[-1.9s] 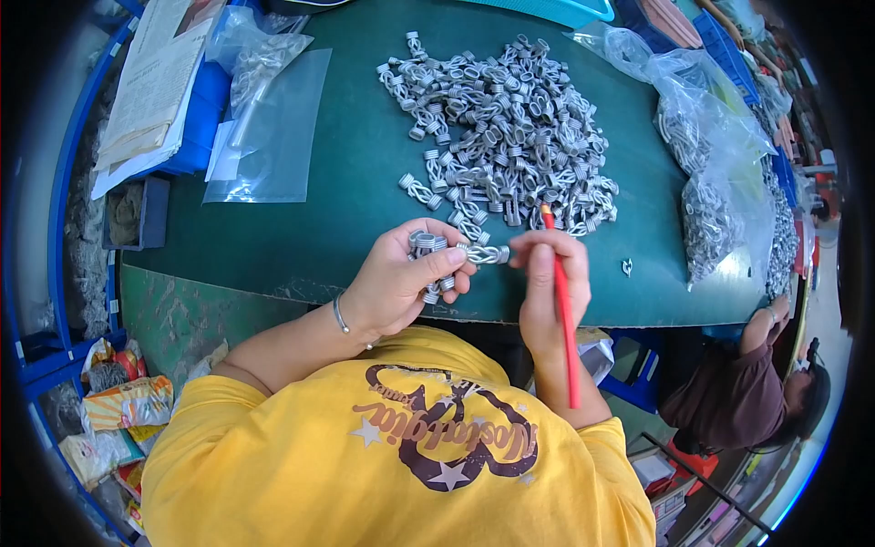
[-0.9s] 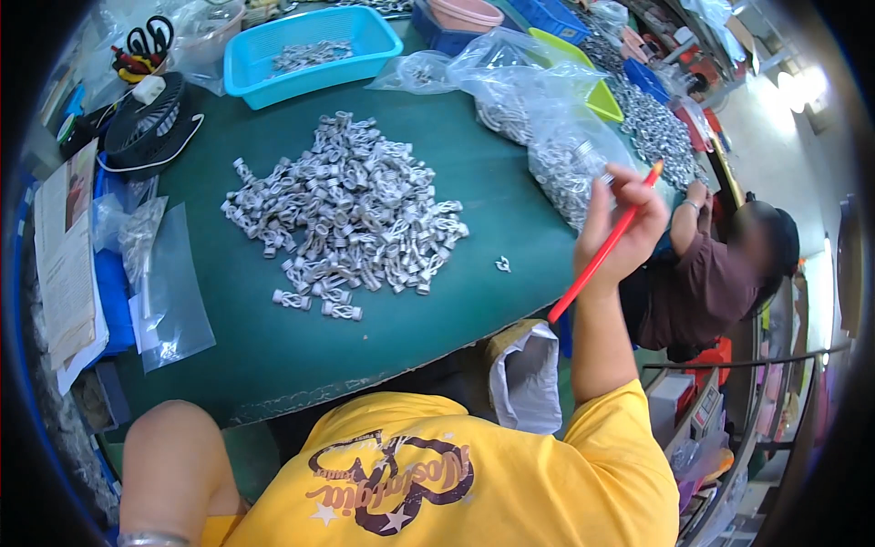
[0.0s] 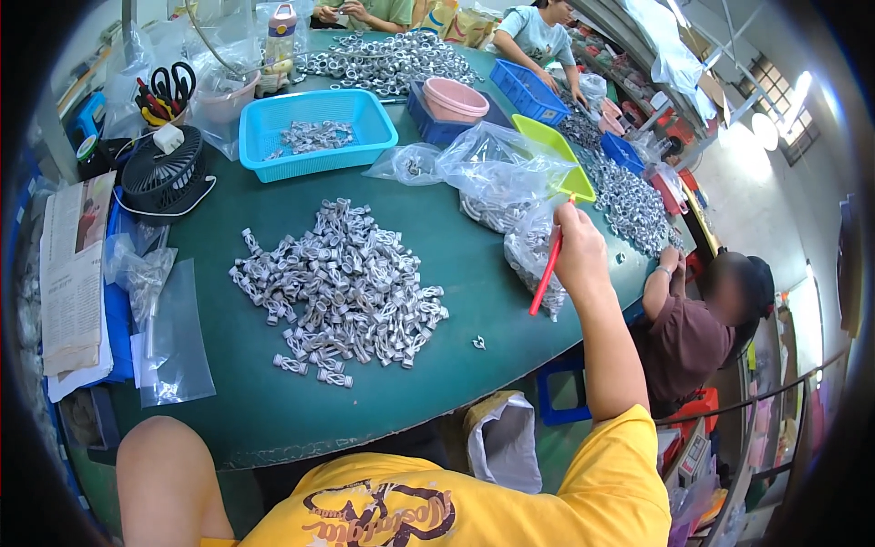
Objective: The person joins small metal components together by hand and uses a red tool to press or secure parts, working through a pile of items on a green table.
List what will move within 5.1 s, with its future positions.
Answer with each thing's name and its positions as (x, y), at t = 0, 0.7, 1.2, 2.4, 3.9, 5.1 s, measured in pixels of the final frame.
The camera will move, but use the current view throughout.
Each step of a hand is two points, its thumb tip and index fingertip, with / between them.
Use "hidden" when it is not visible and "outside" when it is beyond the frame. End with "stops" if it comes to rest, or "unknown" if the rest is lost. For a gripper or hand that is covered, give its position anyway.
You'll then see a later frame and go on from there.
red pencil-shaped tool: (552, 257) (382, 420) (411, 412) (410, 416) (397, 393) (378, 396)
bunch of small metal parts: hidden hidden hidden (301, 432) (292, 413) (290, 407)
twisted metal connector: (334, 377) (326, 377) (340, 388) (347, 409) hidden hidden
twisted metal connector: (325, 361) (325, 361) (325, 361) (325, 361) (333, 400) hidden
left hand: outside outside outside (338, 429)/(327, 411) (324, 413)/(316, 393) (320, 407)/(308, 391)
right hand: (560, 231)/(559, 223) (362, 407)/(348, 399) (379, 397)/(382, 387) (361, 417)/(383, 390) (352, 397)/(362, 379) (343, 374)/(347, 371)

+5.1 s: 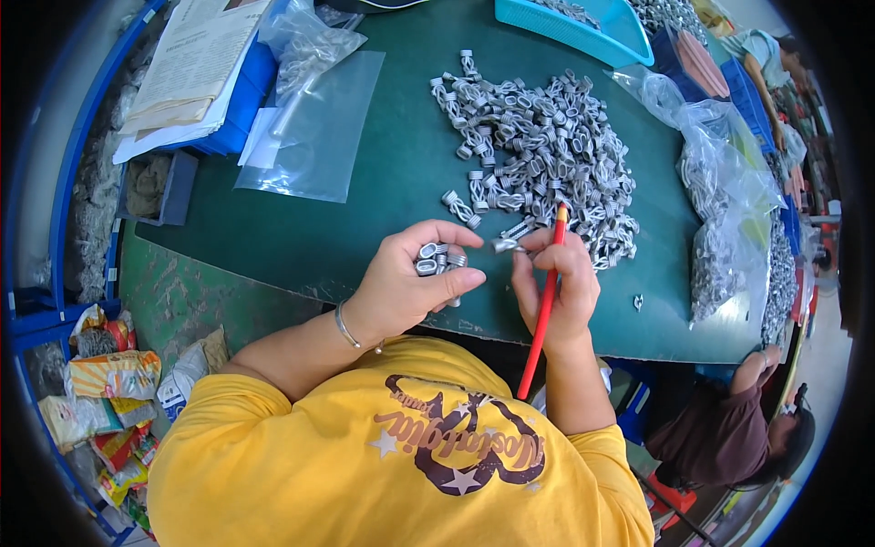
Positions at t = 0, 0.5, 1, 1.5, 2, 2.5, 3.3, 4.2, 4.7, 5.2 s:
red pencil-shaped tool: (547, 301) (569, 317) (562, 324) (446, 285) (502, 393) (648, 418) (629, 373) (572, 331) (571, 331) (569, 348)
bunch of small metal parts: (439, 260) (439, 269) (438, 269) (534, 315) (602, 347) (646, 368) hidden hidden hidden hidden
twisted metal connector: (509, 243) (497, 274) (508, 274) hidden hidden hidden hidden hidden hidden hidden
twisted metal connector: (461, 208) (461, 208) (461, 208) (461, 208) (461, 208) (461, 208) (461, 208) (502, 290) (500, 292) (480, 278)
left hand: (477, 277)/(471, 252) (478, 283)/(476, 260) (481, 288)/(478, 266) (410, 199)/(506, 222) (436, 219)/(510, 245) (450, 238)/(474, 227) (465, 251)/(475, 231) (479, 296)/(483, 272) (476, 302)/(481, 277) (461, 284)/(466, 269)
right hand: (519, 255)/(537, 256) (531, 272)/(553, 263) (506, 291)/(557, 281) (435, 299)/(434, 281) (470, 294)/(483, 281) (649, 370)/(662, 376) (629, 324)/(636, 329) (533, 291)/(550, 282) (533, 288)/(549, 283) (529, 298)/(544, 300)

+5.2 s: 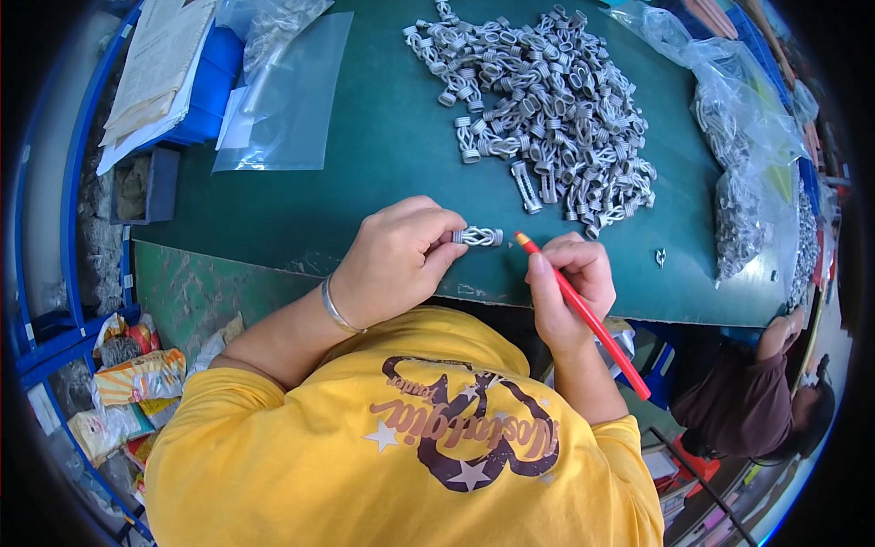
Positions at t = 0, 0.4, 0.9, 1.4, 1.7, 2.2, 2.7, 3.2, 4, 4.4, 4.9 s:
red pencil-shaped tool: (582, 312) (571, 305) (582, 290) (554, 301) (652, 295) (764, 214) (662, 256) (549, 251) (557, 255) (557, 242) (556, 220)
twisted metal connector: (477, 237) (478, 236) (481, 238) (513, 249) (646, 229) hidden hidden hidden hidden hidden hidden
twisted metal connector: (466, 139) (466, 139) (466, 139) (466, 139) (466, 139) (466, 139) (488, 153) (454, 162) (490, 186) (506, 157) hidden
left hand: (457, 245)/(460, 228) (457, 241)/(462, 226) (459, 247)/(461, 230) (481, 259)/(484, 238) (470, 266)/(481, 233) (481, 266)/(485, 240) (464, 195)/(473, 184) (457, 160)/(461, 151) (454, 159)/(479, 159) (467, 170)/(478, 147) (449, 151)/(464, 152)
right hand: (534, 256)/(552, 257) (509, 255)/(528, 265) (545, 234)/(549, 226) (523, 265)/(573, 261) (658, 238)/(680, 272) (777, 204)/(781, 203) (661, 201)/(681, 226) (529, 207)/(554, 213) (523, 197)/(554, 198) (520, 196)/(577, 201) (535, 167)/(572, 186)

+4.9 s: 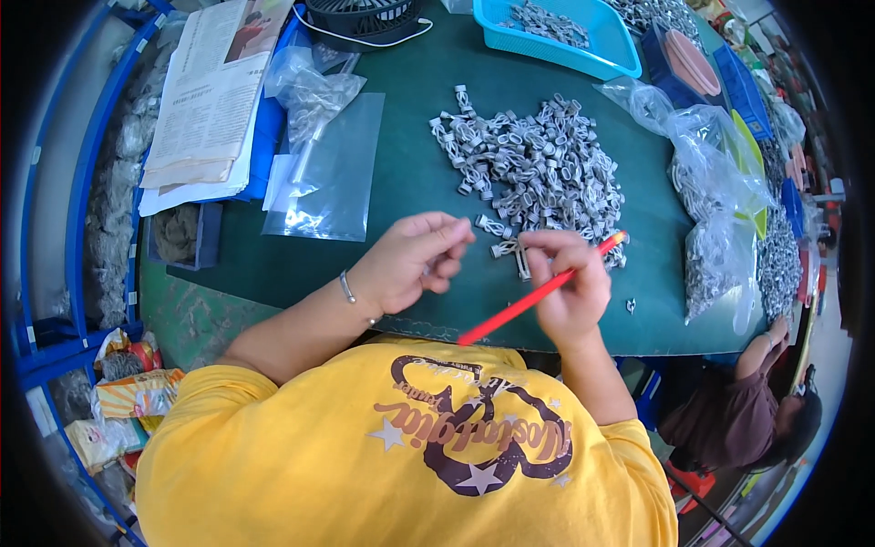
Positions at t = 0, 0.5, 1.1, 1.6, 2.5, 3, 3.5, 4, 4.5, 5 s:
red pencil-shaped tool: (543, 291) (540, 277) (532, 295) (544, 300) (551, 289) (542, 274) (549, 297) (554, 301) (533, 229) (542, 280)
twisted metal connector: (494, 227) (490, 243) (494, 255) (506, 257) (480, 254) hidden hidden hidden hidden hidden
bunch of small metal parts: hidden hidden (446, 247) (442, 254) (435, 266) (450, 254) (453, 258) (450, 253) (430, 232) (450, 246)
left hand: (467, 236)/(477, 232) (476, 234)/(481, 228) (480, 265)/(482, 242) (480, 246)/(483, 246) (463, 231)/(479, 224) (483, 264)/(482, 248) (484, 273)/(486, 249) (485, 267)/(489, 245) (462, 221)/(458, 225) (483, 255)/(484, 246)
right hand: (530, 251)/(555, 268) (528, 250)/(546, 257) (520, 259)/(541, 263) (527, 261)/(550, 266) (538, 252)/(563, 266) (525, 261)/(540, 262) (531, 259)/(553, 257) (527, 272)/(569, 278) (533, 212)/(542, 211) (516, 248)/(547, 256)

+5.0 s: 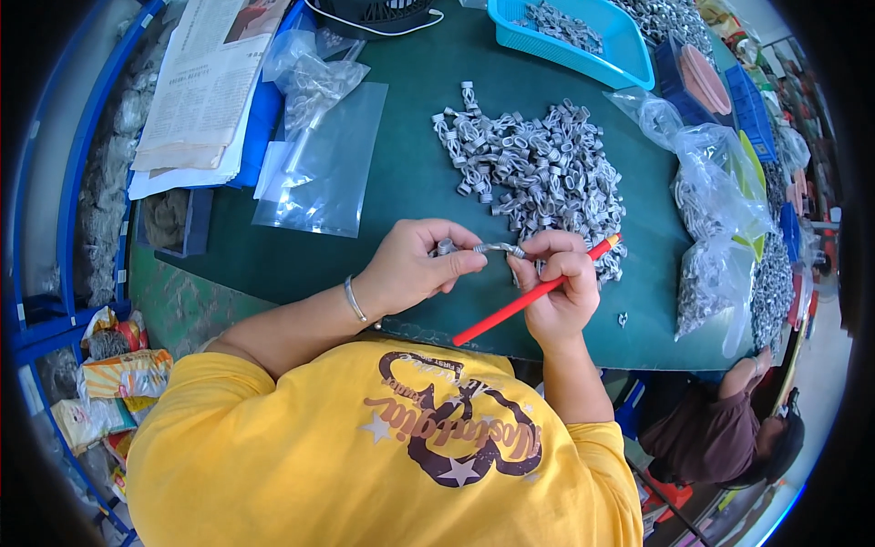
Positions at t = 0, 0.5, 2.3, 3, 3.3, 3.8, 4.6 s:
red pencil-shaped tool: (537, 291) (540, 303) (525, 287) (508, 248) (523, 272) (523, 295) (471, 135)
bunch of small metal parts: (444, 249) (442, 251) (437, 250) (413, 254) (424, 240) (432, 250) (410, 240)
left hand: (478, 260)/(480, 251) (478, 266)/(479, 245) (478, 265)/(481, 237) (438, 222)/(440, 218) (460, 255)/(458, 223) (470, 268)/(474, 244) (428, 206)/(424, 204)
right hand: (512, 257)/(544, 267) (522, 262)/(546, 261) (508, 264)/(542, 269) (521, 234)/(518, 227) (513, 231)/(533, 239) (501, 267)/(538, 269) (455, 146)/(464, 107)

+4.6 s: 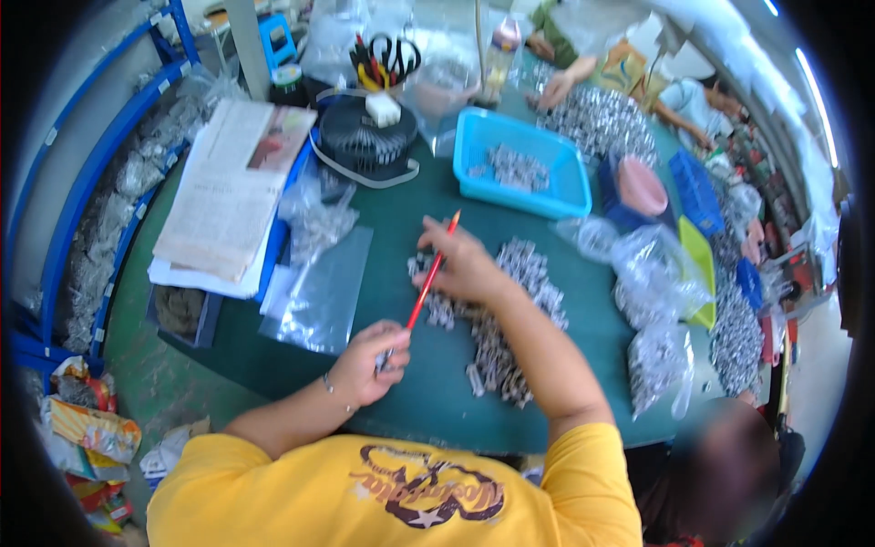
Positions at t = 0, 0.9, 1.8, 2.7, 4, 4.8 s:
red pencil-shaped tool: (432, 273) (578, 195) (573, 133) (519, 267) (523, 271) (499, 390)
bunch of small metal parts: (384, 360) hidden hidden hidden (380, 327) (408, 355)
left hand: (398, 333)/(395, 331) (400, 334)/(407, 331) (396, 358)/(406, 344) (391, 327)/(399, 339) (398, 319)/(394, 315) (439, 368)/(439, 347)
right hand: (419, 283)/(426, 251) (572, 182)/(576, 191) (579, 133)/(586, 137) (509, 262)/(519, 251) (521, 267)/(531, 261) (478, 358)/(505, 359)

